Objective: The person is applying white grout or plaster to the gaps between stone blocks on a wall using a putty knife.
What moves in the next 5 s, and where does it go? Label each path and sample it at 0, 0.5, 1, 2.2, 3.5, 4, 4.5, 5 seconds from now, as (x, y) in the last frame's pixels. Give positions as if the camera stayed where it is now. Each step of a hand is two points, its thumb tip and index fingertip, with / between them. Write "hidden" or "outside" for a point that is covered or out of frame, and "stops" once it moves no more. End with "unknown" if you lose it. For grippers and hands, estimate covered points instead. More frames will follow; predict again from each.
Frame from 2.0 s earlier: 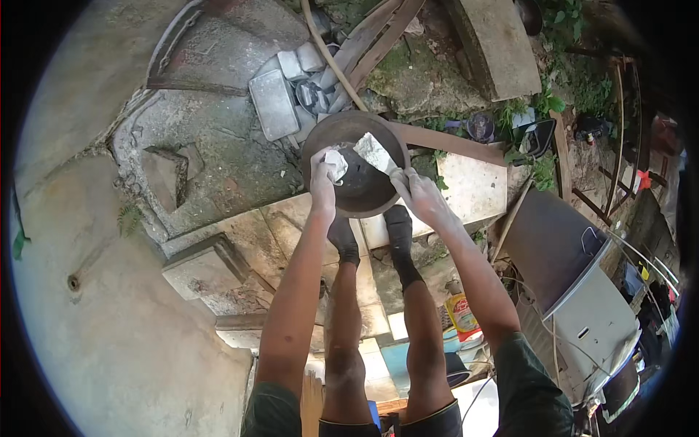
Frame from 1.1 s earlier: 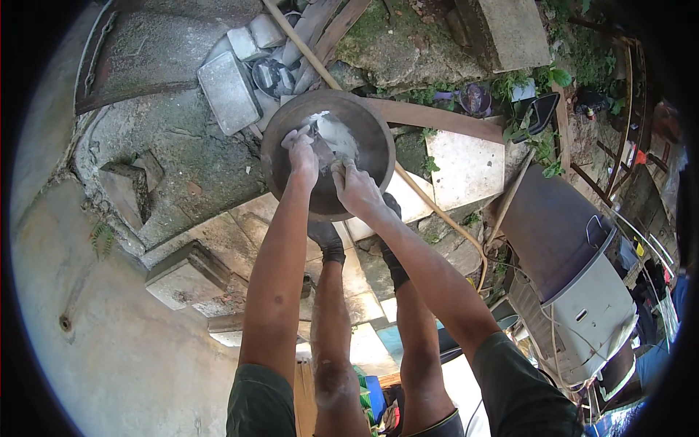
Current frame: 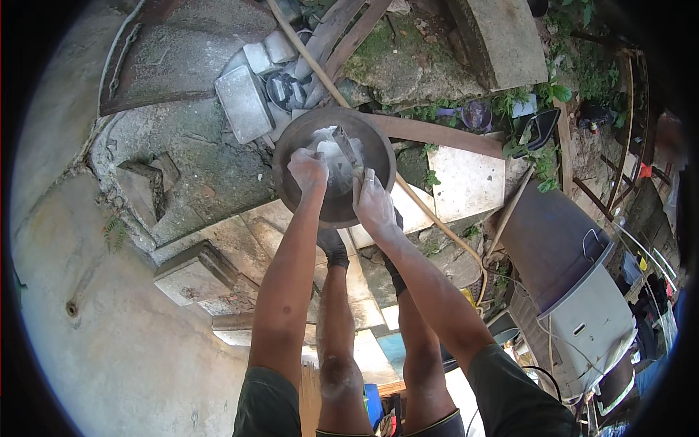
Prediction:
dark round basin: (334, 166) (334, 166) (337, 164) (361, 200) (327, 378) outside outside outside
metal putty knife: (351, 153) (356, 151) (402, 152) (418, 172) (440, 338) hidden outside outside
crumpled white scrap: (312, 154) (314, 156) (288, 154) (320, 191) (236, 362) outside hidden hidden
left hand: (321, 152)/(317, 157) (324, 153)/(320, 157) (278, 160)/(275, 159) (300, 186)/(302, 186) (222, 375)/(221, 367) outside outside outside
right hand: (356, 182)/(367, 178) (359, 174)/(368, 171) (388, 174)/(405, 173) (420, 204)/(425, 196) (441, 375)/(456, 355) unknown

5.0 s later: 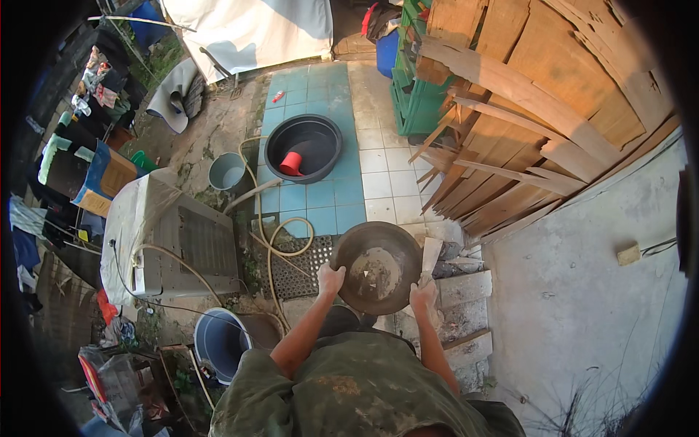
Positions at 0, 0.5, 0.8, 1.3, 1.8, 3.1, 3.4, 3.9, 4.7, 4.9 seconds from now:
dark round basin: (377, 268) (313, 211) (298, 161) (297, 120) (316, 57) outside outside outside (363, 4) (366, 4)
metal putty knife: (429, 262) (347, 178) (353, 119) (398, 129) (357, 32) outside outside outside (373, 12) (375, 13)
left hand: (343, 269)/(337, 267) (291, 239)/(283, 245) (277, 179)/(274, 188) (281, 129)/(277, 134) (300, 61)/(298, 63) outside outside outside outside outside
right hand: (416, 287)/(424, 284) (349, 198)/(359, 194) (347, 130)/(354, 132) (396, 133)/(397, 134) (357, 36)/(362, 37) outside outside outside (371, 11)/(371, 13) (373, 12)/(373, 14)

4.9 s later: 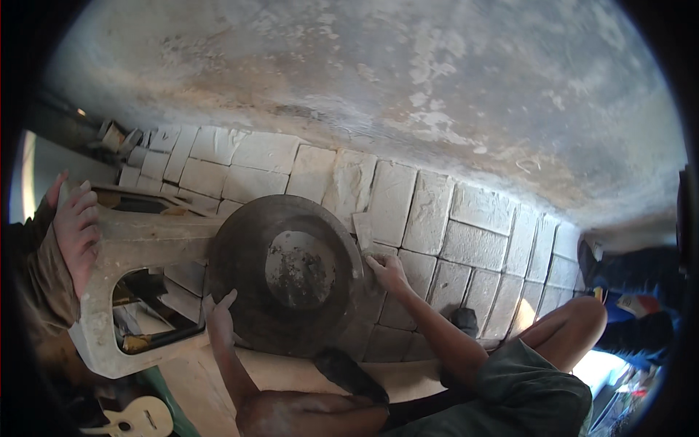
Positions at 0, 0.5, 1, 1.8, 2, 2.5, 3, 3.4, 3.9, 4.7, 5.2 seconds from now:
dark round basin: (285, 274) (286, 296) (285, 300) (287, 302) (284, 304) (287, 303) (287, 303) (288, 302) (284, 303) (300, 297) (300, 290)
metal putty knife: (366, 241) (360, 242) (360, 228) (360, 220) (354, 222) (360, 204) (361, 180) (365, 174) (358, 191) (310, 281) (428, 190)
left hand: (232, 292)/(223, 283) (242, 309)/(229, 299) (240, 313)/(231, 307) (242, 312)/(233, 305) (239, 317)/(231, 309) (241, 315)/(232, 308) (240, 316)/(232, 310) (243, 316)/(233, 309) (235, 311)/(230, 309) (248, 281)/(241, 289) (246, 289)/(237, 290)
right hand: (370, 256)/(368, 254) (362, 253)/(365, 254) (361, 240)/(363, 242) (362, 232)/(363, 235) (357, 233)/(362, 234) (360, 209)/(366, 213) (359, 185)/(369, 189) (358, 182)/(362, 191) (359, 200)/(358, 208) (331, 285)/(335, 282) (454, 203)/(465, 202)

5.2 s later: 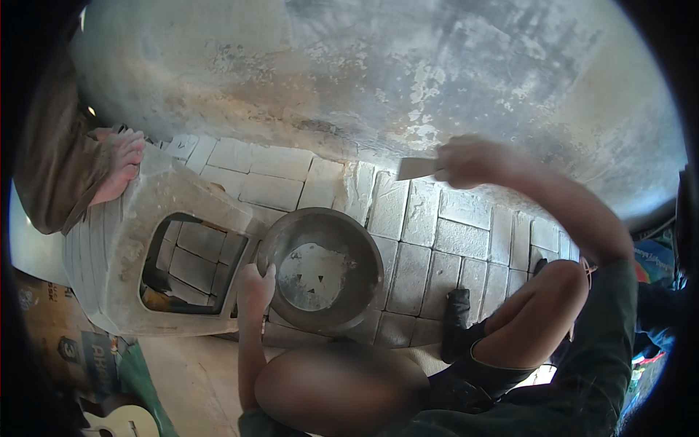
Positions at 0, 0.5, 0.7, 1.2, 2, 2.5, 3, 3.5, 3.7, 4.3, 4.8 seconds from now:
dark round basin: (319, 269) (303, 290) (294, 287) (286, 292) (283, 296) (283, 296) (287, 287) (292, 287) (292, 288) (291, 292) (287, 293)
metal putty knife: (425, 168) (358, 236) (360, 217) (349, 234) (344, 203) (344, 189) (303, 275) (310, 277) (314, 277) (368, 212) (357, 210)
left hand: (270, 265)/(257, 270) (260, 306)/(248, 297) (248, 305)/(233, 294) (240, 309)/(225, 308) (238, 314)/(223, 308) (238, 314)/(221, 307) (240, 299)/(229, 301) (246, 301)/(237, 307) (249, 300)/(240, 306) (246, 310)/(229, 308) (243, 312)/(229, 311)
right hand: (443, 173)/(450, 177) (359, 244)/(359, 244) (368, 221)/(371, 223) (350, 241)/(353, 242) (338, 208)/(340, 212) (346, 205)/(353, 199) (320, 284)/(324, 281) (330, 286)/(339, 286) (331, 277)/(337, 277) (369, 228)/(376, 218) (356, 230)/(361, 211)

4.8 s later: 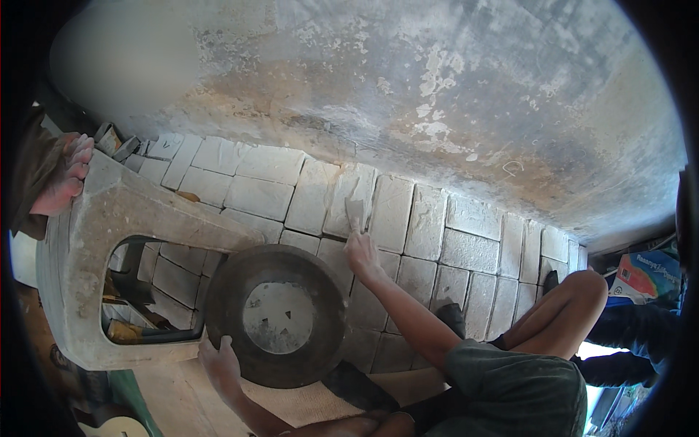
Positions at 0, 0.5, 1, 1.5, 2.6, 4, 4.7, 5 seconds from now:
metal putty knife: (355, 217) (355, 187) (361, 183) (321, 251) (333, 225) (356, 190) (316, 195) (298, 262)
right hand: (354, 241)/(360, 218) (348, 199)/(357, 184) (356, 206)/(364, 184) (355, 283)/(337, 252) (333, 251)/(338, 226) (366, 196)/(359, 188) (341, 205)/(328, 192) (332, 257)/(311, 252)

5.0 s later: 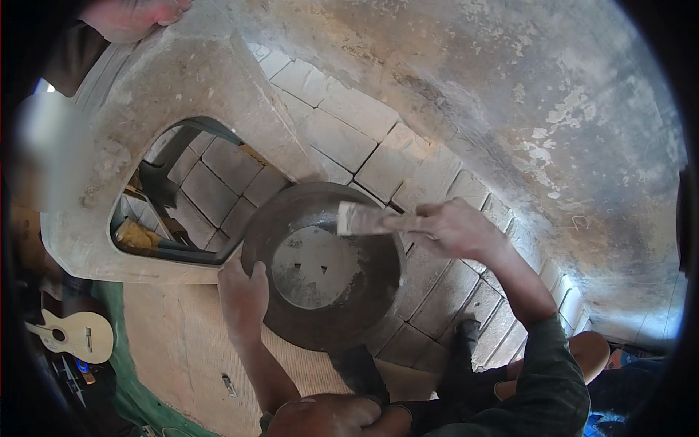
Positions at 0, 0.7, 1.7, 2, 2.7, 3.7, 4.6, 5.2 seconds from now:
metal putty knife: (379, 222) (451, 184) (434, 161) (441, 159) (408, 239) (451, 176) (404, 242) (477, 253)
left hand: (257, 264)/(241, 261) (257, 266)/(238, 258) (254, 269)/(235, 259) (252, 268)/(236, 255) (259, 258)/(242, 247) (253, 260)/(236, 248) (265, 250)/(246, 242) (252, 243)/(231, 238)
right hand: (417, 231)/(398, 217) (462, 202)/(456, 190) (419, 178)/(437, 165) (432, 189)/(445, 166) (430, 277)/(423, 242) (440, 195)/(453, 180) (431, 283)/(417, 250) (468, 275)/(479, 258)

